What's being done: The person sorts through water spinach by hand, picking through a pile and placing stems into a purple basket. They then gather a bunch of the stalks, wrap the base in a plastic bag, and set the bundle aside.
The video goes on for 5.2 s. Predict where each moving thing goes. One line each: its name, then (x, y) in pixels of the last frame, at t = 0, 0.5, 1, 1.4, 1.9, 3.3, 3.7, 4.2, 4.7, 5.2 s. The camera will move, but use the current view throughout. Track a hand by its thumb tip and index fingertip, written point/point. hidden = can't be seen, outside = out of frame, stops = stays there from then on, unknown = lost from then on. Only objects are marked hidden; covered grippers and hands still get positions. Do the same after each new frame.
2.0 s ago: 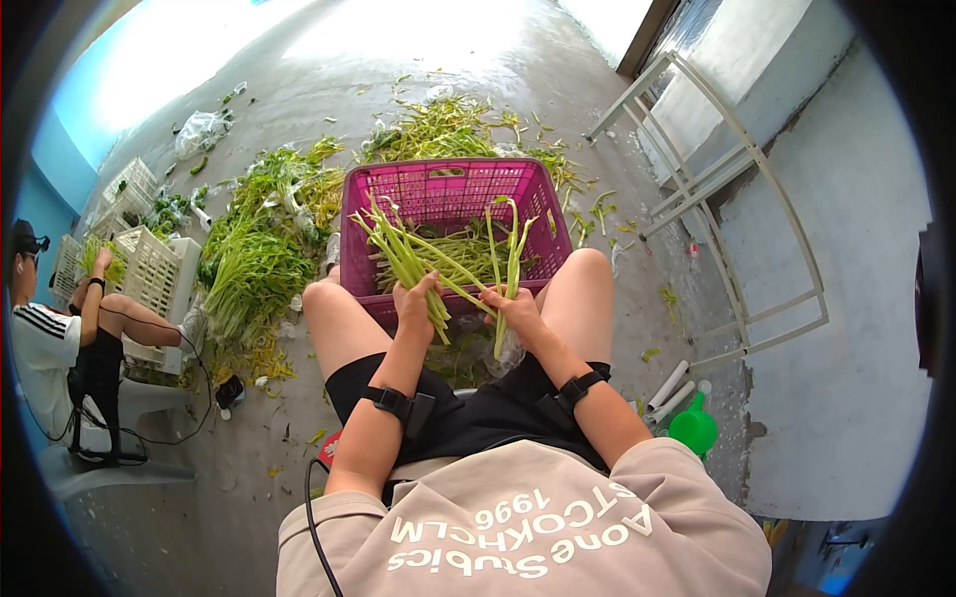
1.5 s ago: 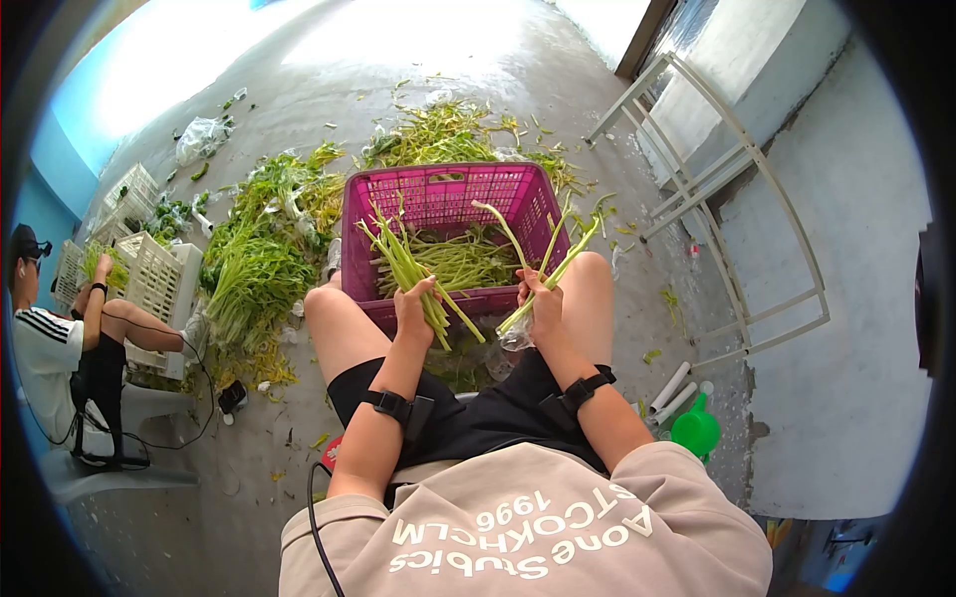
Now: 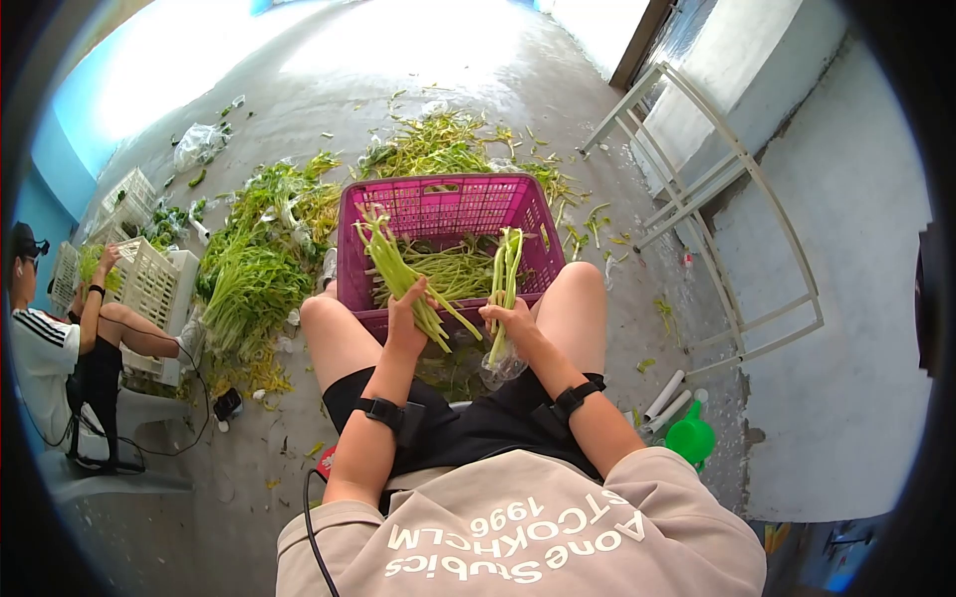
thick bunch of water spinach stalks: (397, 272) (382, 276) (378, 279) (377, 281) (377, 281) (420, 277) (402, 274) (429, 277) (437, 279) (406, 273)
thin bunch of water spinach stalks: (503, 290) (505, 290) (501, 292) (499, 291) (495, 292) (488, 292) stops
left hand: (424, 280)/(424, 279) (397, 274)/(401, 270) (396, 273)/(395, 270) (392, 272)/(391, 271) (397, 274)/(395, 271) (458, 297)/(453, 294) (436, 289)/(432, 286) (458, 300)/(458, 300) (461, 303)/(460, 299) (438, 290)/(433, 286)
right hand: (482, 309)/(487, 311) (483, 305)/(478, 305) (487, 301)/(477, 312) (479, 309)/(473, 310) (474, 314)/(469, 319) (475, 318)/(477, 327) (465, 322)/(466, 325) (472, 307)/(469, 318) (466, 317)/(467, 332) (471, 312)/(466, 323)

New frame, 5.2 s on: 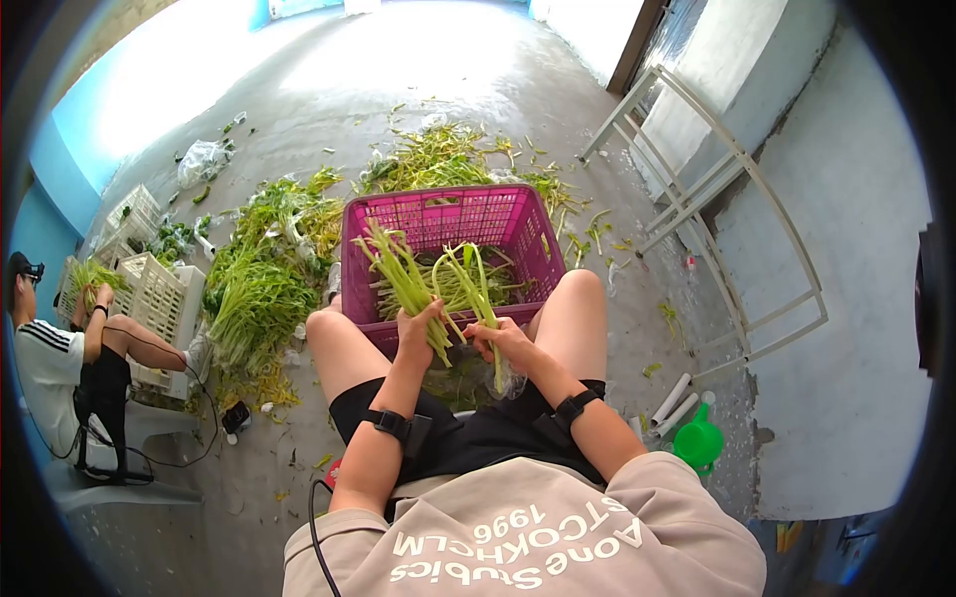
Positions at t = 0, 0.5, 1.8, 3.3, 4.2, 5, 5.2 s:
thick bunch of water spinach stalks: (408, 287) (395, 287) (426, 284) (383, 291) (436, 290) (428, 289) (443, 292)
thin bunch of water spinach stalks: (482, 304) (516, 296) (477, 308) (485, 309) stops
left hand: (440, 302)/(435, 298) (427, 299)/(422, 294) (463, 312)/(457, 305) (412, 294)/(411, 291) (466, 315)/(463, 315) (455, 308)/(452, 310) (466, 312)/(464, 316)
right hand: (473, 322)/(469, 334) (497, 304)/(489, 310) (471, 338)/(474, 346) (473, 326)/(466, 338) (472, 327)/(469, 336) (471, 325)/(468, 324) (474, 320)/(470, 324)

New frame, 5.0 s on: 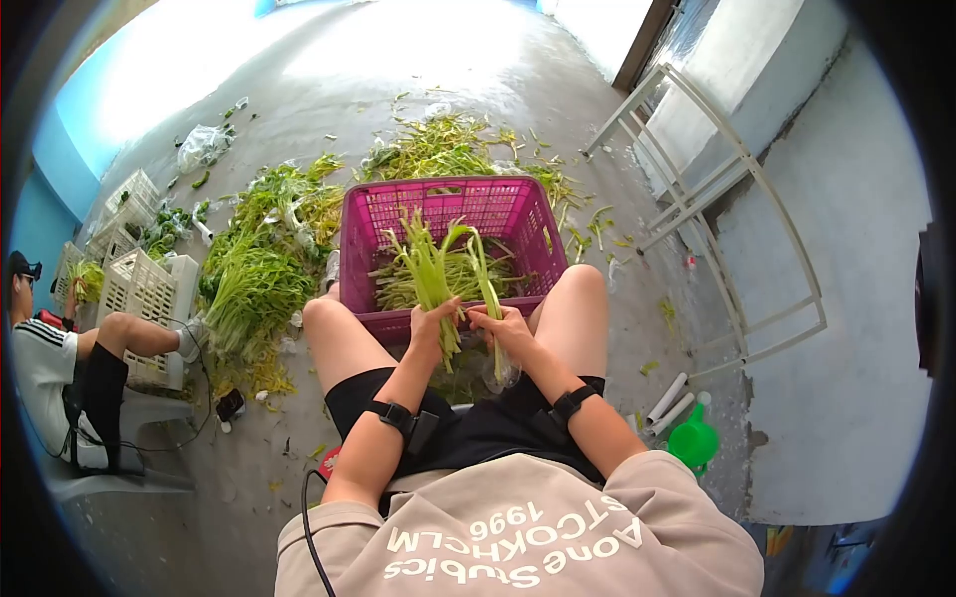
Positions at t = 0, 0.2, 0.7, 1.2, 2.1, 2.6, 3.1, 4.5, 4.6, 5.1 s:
thick bunch of water spinach stalks: (429, 279) (444, 283) (421, 281) (440, 278) (379, 282) (410, 277) (425, 284) (436, 286) stops
thin bunch of water spinach stalks: (488, 294) (489, 294) (481, 300) (474, 301) (480, 312) (478, 309) (489, 305) (483, 292) (479, 291) (469, 298)
left hand: (455, 299)/(452, 302) (466, 304)/(464, 307) (449, 294)/(448, 291) (463, 302)/(459, 303) (400, 278)/(397, 277) (438, 290)/(434, 281) (457, 298)/(452, 290) (460, 303)/(461, 293) (462, 305)/(462, 296) (461, 310)/(457, 304)

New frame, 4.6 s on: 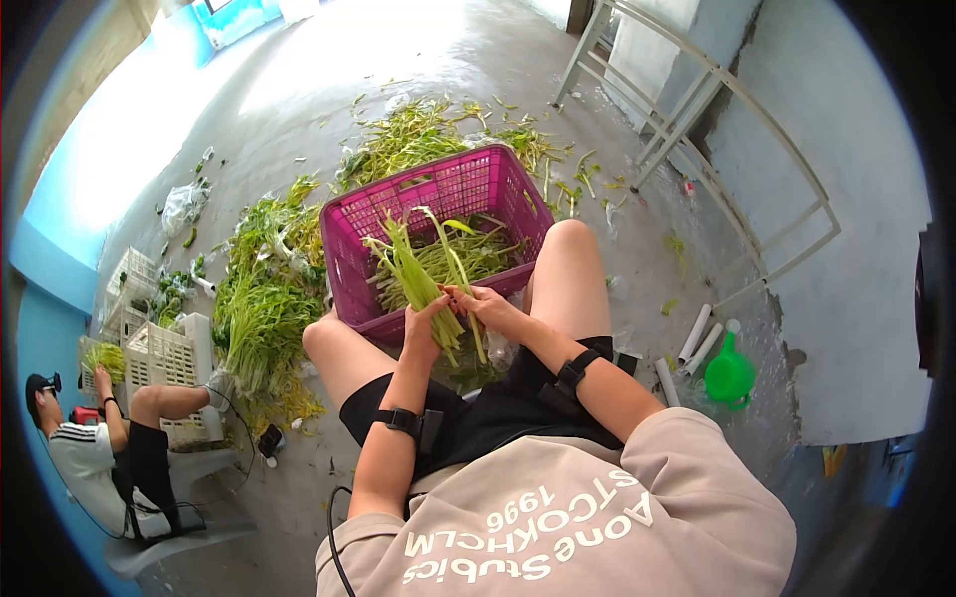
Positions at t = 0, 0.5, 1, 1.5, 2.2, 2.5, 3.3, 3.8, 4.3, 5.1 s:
thick bunch of water spinach stalks: (418, 284) (418, 288) (379, 294) (380, 292) (388, 291) (410, 284) (386, 284) (411, 280) stops
thin bunch of water spinach stalks: (460, 276) (453, 286) (428, 297) (432, 295) (437, 294) (455, 289) (463, 296) (530, 198) (811, 304) (785, 300)
clear plastic bag: (500, 348) (505, 351) (505, 352) (504, 350) (502, 349) (501, 350) (501, 346) (519, 292) (747, 318) (731, 300)
left hand: (445, 295)/(445, 285) (447, 300)/(443, 294) (409, 291)/(401, 286) (412, 288)/(405, 286) (416, 289)/(415, 287) (447, 295)/(443, 293) (427, 298)/(420, 294) (448, 303)/(442, 301) stops
right hand: (455, 290)/(444, 292) (450, 318)/(444, 295) (456, 318)/(461, 324) (458, 313)/(458, 319) (458, 308)/(455, 316) (456, 307)/(461, 317) (460, 321)/(461, 316) (549, 214)/(529, 213) (879, 306)/(867, 241) (855, 303)/(838, 262)

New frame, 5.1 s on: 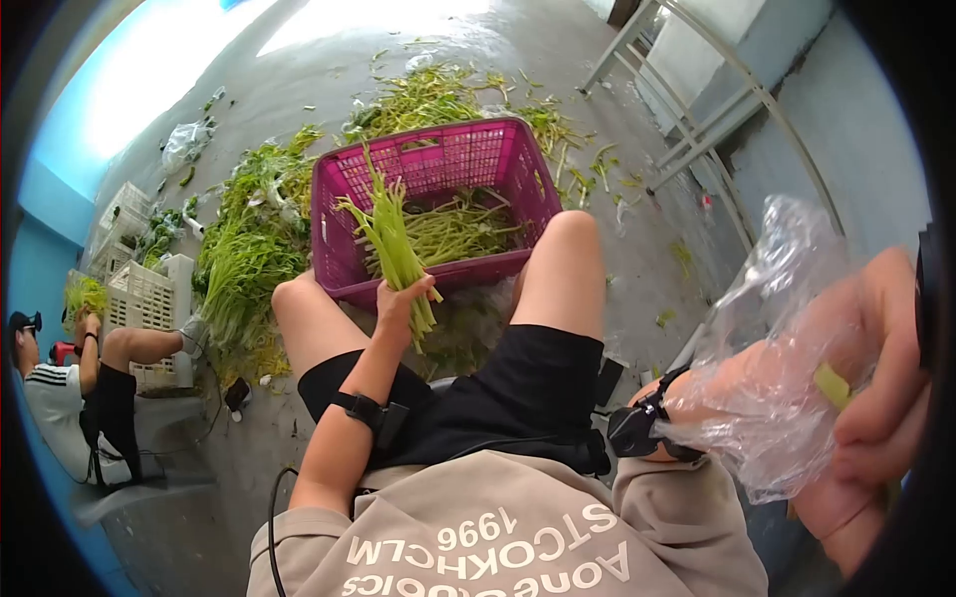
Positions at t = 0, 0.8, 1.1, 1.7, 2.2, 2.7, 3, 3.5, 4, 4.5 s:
thick bunch of water spinach stalks: (394, 249) (396, 242) (412, 255) (386, 245) (403, 252) (417, 270) (401, 275) (408, 267) (404, 263) (365, 263)
thin bunch of water spinach stalks: (832, 385) (512, 220) (501, 225) (607, 269) (581, 270) (511, 252) (465, 263) (457, 249) (458, 247) (423, 290)
clear plastic bag: (769, 366) (473, 310) (474, 308) (572, 326) (558, 327) (509, 343) (481, 357) (478, 350) (488, 345) (493, 354)
left hand: (432, 279)/(425, 273) (439, 281)/(426, 264) (443, 280)/(441, 273) (423, 260)/(418, 257) (434, 267)/(430, 262) (443, 295)/(441, 282) (430, 312)/(430, 303) (433, 298)/(433, 288) (435, 286)/(436, 277) (399, 274)/(395, 269)
right hand: (900, 414)/(900, 360) (465, 227)/(466, 243) (464, 227)/(467, 255) (608, 254)/(587, 261) (587, 257)/(563, 266) (490, 277)/(477, 291) (447, 295)/(443, 310) (451, 284)/(444, 298) (458, 280)/(448, 294) (451, 309)/(451, 321)

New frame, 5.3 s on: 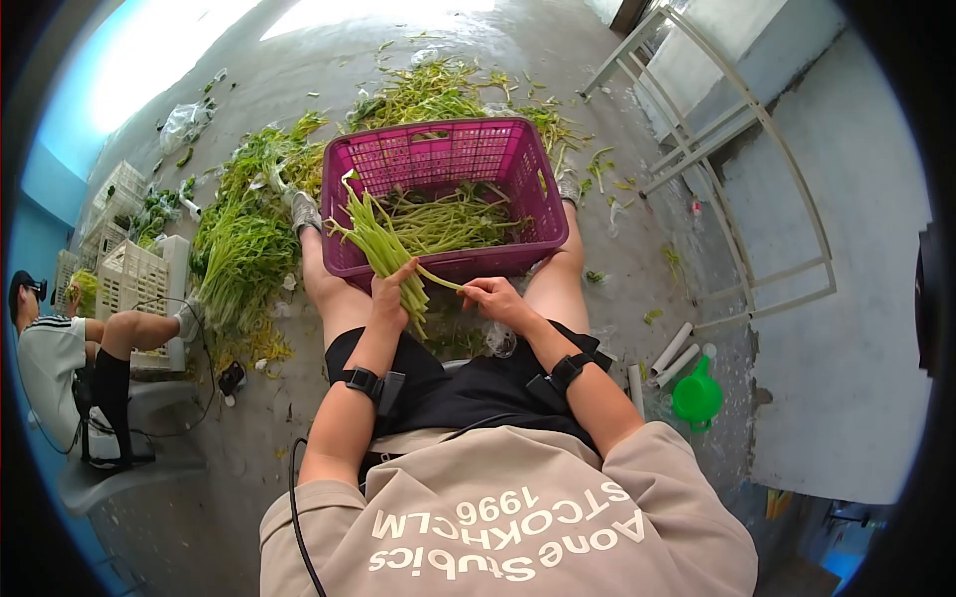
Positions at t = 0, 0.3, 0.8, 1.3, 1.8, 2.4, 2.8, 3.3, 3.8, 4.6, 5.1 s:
thick bunch of water spinach stalks: (384, 251) (392, 251) (382, 246) (423, 246) (432, 251) (446, 253) (431, 248) (448, 246) (420, 246) (389, 249) (386, 232)
clear plastic bag: (500, 339) (491, 337) (496, 353) (504, 333) (498, 339) (487, 302) (485, 293) (483, 298) (472, 270) (486, 261) (499, 269)
left hand: (414, 263)/(411, 258) (424, 262)/(419, 257) (420, 257)/(411, 252) (451, 270)/(446, 263) (457, 281)/(453, 267) (465, 288)/(464, 271) (457, 279)/(454, 264) (469, 289)/(462, 269) (450, 274)/(443, 258) (422, 274)/(413, 266) (421, 264)/(411, 256)
right hand: (466, 291)/(461, 297) (462, 296)/(461, 304) (471, 328)/(478, 331) (475, 285)/(474, 286) (472, 285)/(467, 287) (494, 277)/(494, 256) (498, 269)/(501, 256) (491, 267)/(493, 259) (496, 269)/(488, 273) (544, 247)/(538, 249) (516, 248)/(514, 258)

